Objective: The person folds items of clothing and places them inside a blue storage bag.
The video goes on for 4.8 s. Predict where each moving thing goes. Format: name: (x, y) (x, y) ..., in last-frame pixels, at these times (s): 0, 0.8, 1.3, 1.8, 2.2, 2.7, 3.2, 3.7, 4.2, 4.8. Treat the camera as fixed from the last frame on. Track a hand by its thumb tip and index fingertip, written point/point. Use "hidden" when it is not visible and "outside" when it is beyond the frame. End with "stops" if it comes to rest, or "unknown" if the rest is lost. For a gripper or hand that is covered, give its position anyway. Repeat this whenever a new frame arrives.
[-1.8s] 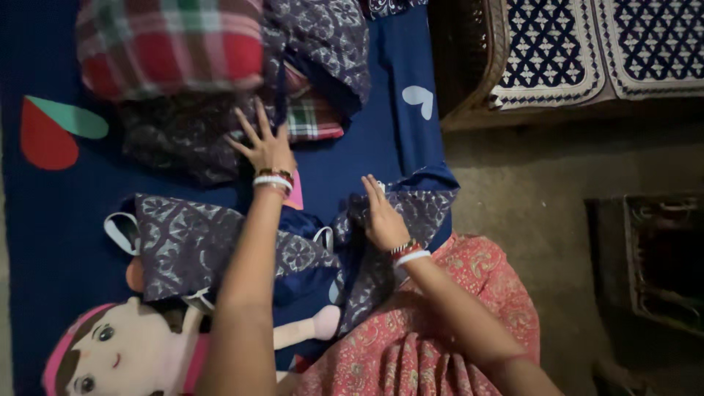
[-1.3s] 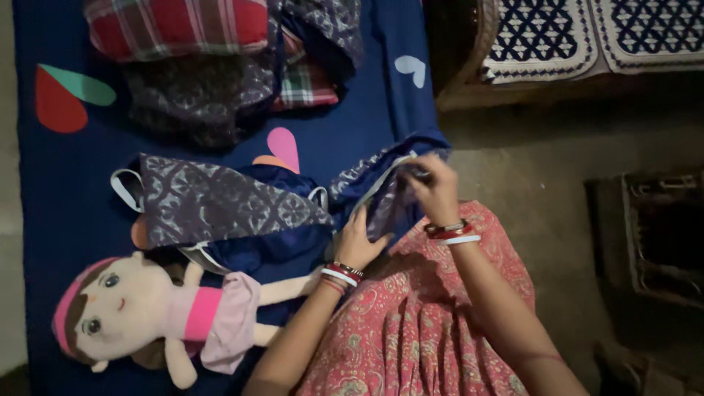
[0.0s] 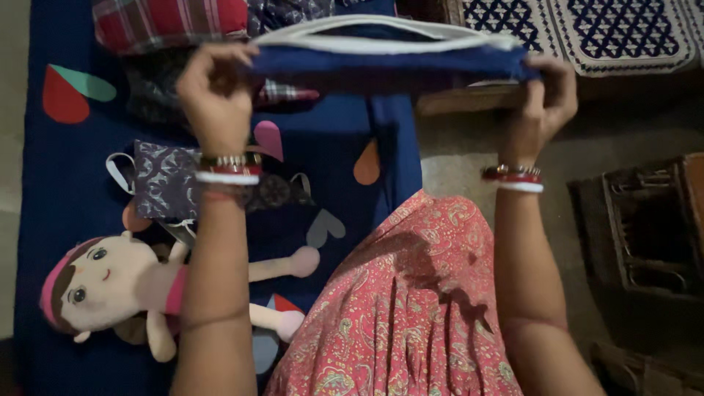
blue zippered cushion cover with patterned front: (385, 57) (357, 124) (345, 118) (346, 120) (339, 114) (362, 106) (360, 91) (352, 68) (343, 45) (342, 93)
left hand: (250, 69)/(245, 59) (302, 211)/(304, 208) (292, 134)/(298, 131) (300, 121)/(294, 104) (296, 142)/(276, 124) (353, 184)/(332, 150) (378, 156)/(364, 127) (375, 149)/(361, 122) (376, 151)/(362, 124) (352, 154)/(344, 130)
right hand: (531, 72)/(530, 62) (446, 178)/(440, 166) (362, 199)/(350, 190) (339, 237)/(325, 226) (354, 221)/(346, 210) (395, 190)/(415, 155) (415, 120)/(420, 106) (405, 58)/(413, 61) (363, 119)/(364, 87) (380, 169)/(383, 142)

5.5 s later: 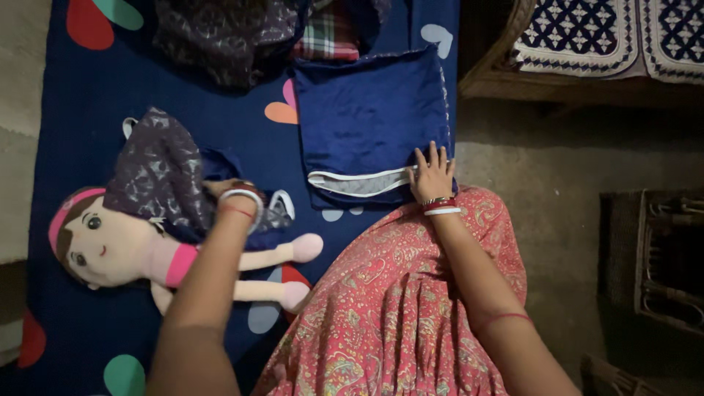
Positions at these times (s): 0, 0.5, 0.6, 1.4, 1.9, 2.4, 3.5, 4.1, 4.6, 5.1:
red and green plaid cushion: outside outside outside outside (490, 168) (522, 241) (508, 240) (488, 234) (482, 231) (534, 199)
grey patterned cushion cover with white zipper: (176, 181) (211, 170) stops
left hand: (250, 215)/(240, 196) (362, 106)/(354, 95) (347, 61)/(344, 58) (313, 91)/(331, 63) (365, 176)/(386, 164) (448, 245)/(445, 220) (543, 246)/(547, 203) (513, 225)/(508, 188) (440, 209)/(427, 200) (505, 258)/(493, 202)
right hand: (409, 170)/(419, 149) (394, 159)/(401, 134) (388, 146)/(394, 121) (440, 110)/(429, 99) (604, 186)/(585, 163) (665, 214)/(638, 214) (499, 225)/(524, 199) (524, 204)/(548, 194) (529, 254)/(548, 248) (513, 246)/(555, 212)

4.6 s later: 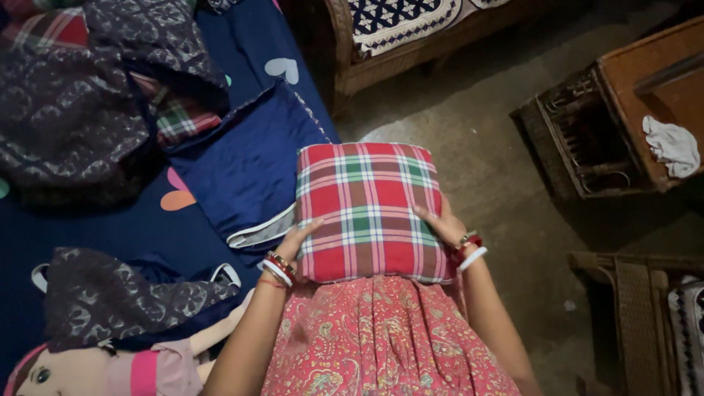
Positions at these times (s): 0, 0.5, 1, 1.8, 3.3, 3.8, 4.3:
blue zippered cushion cover with patterned front: (248, 167) (248, 167) (248, 167) (241, 169) (230, 192) (255, 183) (261, 175)
red and green plaid cushion: (370, 212) (365, 169) (364, 185) (294, 251) (331, 197) (335, 197) (381, 194)
left hand: (318, 217)/(317, 213) (389, 226)/(344, 189) (352, 258)/(348, 230) (237, 203)/(234, 202) (299, 233)/(293, 229) (306, 120)/(307, 119) (371, 172)/(372, 176)
right hand: (420, 206)/(442, 189) (380, 215)/(394, 168) (370, 218)/(394, 173) (338, 260)/(303, 228) (306, 205)/(313, 170) (312, 229)/(300, 186) (334, 186)/(344, 174)

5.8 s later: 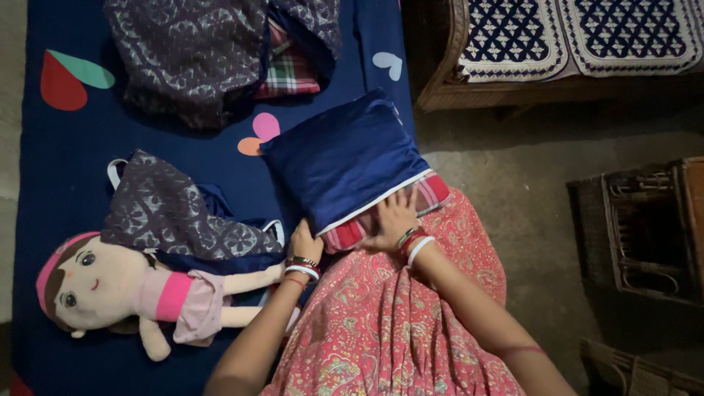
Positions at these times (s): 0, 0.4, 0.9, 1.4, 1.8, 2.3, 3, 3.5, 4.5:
blue zippered cushion cover with patterned front: (343, 160) (339, 156) (333, 148) (335, 158) (332, 164) (341, 178) (340, 184) stops
red and green plaid cushion: (380, 217) (383, 191) (376, 183) (380, 193) (380, 193) (386, 212) (385, 214) (381, 211) (386, 203)
left hand: (315, 235)/(309, 221) (335, 239)/(310, 210) (327, 220)/(328, 225) (322, 204)/(325, 207) (330, 213)/(321, 214) (357, 234)/(341, 223) (370, 218)/(362, 204) (327, 214)/(335, 201) (317, 268)/(320, 266)
right hand: (357, 241)/(384, 187) (355, 202)/(359, 166) (346, 195)/(353, 170) (350, 227)/(354, 216) (405, 216)/(418, 214) (432, 209)/(434, 212) (425, 216)/(427, 204) (431, 197)/(432, 182) (342, 228)/(322, 196)

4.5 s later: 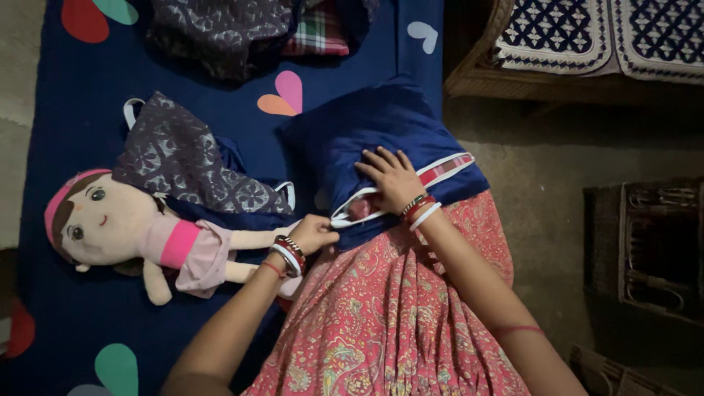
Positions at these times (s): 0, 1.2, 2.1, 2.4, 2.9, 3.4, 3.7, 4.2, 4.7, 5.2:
blue zippered cushion cover with patterned front: (380, 156) (384, 141) (392, 140) (393, 141) (386, 146) (386, 152) (382, 152) (395, 163) (386, 151) (415, 114)
red and green plaid cushion: (424, 179) (473, 162) hidden hidden hidden hidden hidden hidden hidden hidden
left hand: (337, 237)/(339, 236) (473, 193)/(480, 163) (474, 161)/(482, 147) (478, 157)/(475, 153) (428, 173)/(428, 165) (354, 218)/(357, 210) (339, 211)/(352, 209) (396, 181)/(384, 146) (341, 141)/(344, 129) (313, 57)/(315, 44)
right hand: (372, 199)/(357, 163) (485, 149)/(491, 143) (487, 150)/(494, 144) (489, 157)/(491, 145) (483, 145)/(481, 140) (483, 141)/(482, 137) (484, 143)/(481, 129) (437, 158)/(467, 139) (493, 165)/(499, 144) (566, 105)/(552, 92)

